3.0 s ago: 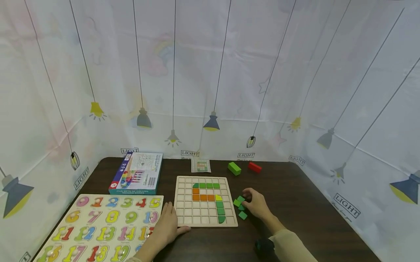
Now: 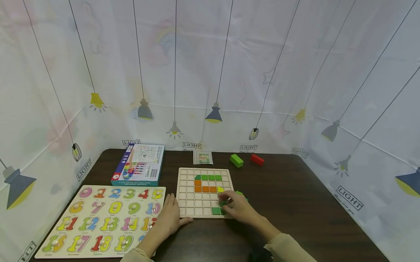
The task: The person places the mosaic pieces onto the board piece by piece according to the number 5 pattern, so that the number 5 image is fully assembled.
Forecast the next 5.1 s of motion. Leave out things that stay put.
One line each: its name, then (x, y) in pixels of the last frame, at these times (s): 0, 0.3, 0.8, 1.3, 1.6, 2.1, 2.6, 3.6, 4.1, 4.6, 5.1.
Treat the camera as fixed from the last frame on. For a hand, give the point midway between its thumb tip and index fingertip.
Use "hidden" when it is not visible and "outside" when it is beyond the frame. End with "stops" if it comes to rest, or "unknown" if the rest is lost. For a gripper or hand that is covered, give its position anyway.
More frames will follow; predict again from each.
green square tile: (245, 207) (245, 207) (245, 207) (245, 206) (245, 206) (239, 200) (221, 203) (207, 210) stops
right hand: (227, 198) (242, 193) (251, 198) (249, 200) (249, 201) (244, 195) (227, 197) (212, 204) (218, 199) (239, 193) (250, 194)

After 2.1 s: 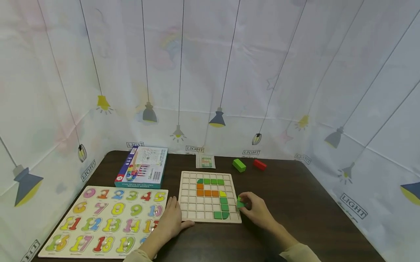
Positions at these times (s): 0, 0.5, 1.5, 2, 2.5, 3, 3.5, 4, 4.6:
green square tile: (241, 205) (223, 208) (209, 214) stops
green quarter-circle tile: (246, 205) (246, 205) (246, 205) (246, 205) (246, 205) (246, 205) (244, 207) (243, 207) (224, 204)
right hand: (246, 200) (229, 202) (214, 208) (220, 204) (242, 198) (253, 199) (251, 202) (250, 202) (231, 198)

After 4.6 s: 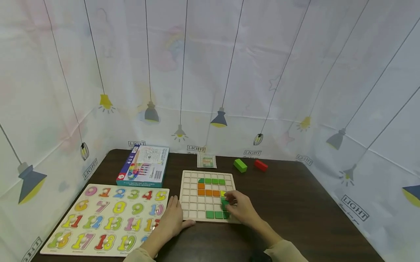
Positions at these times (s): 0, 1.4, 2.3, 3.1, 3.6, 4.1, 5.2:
green quarter-circle tile: (225, 204) (202, 214) stops
light green square tile: (242, 199) (242, 199) hidden (242, 198) (242, 198) (231, 196) (202, 206)
right hand: (232, 198) (210, 206) (241, 192) (248, 195) (249, 194) (239, 191) (210, 199)

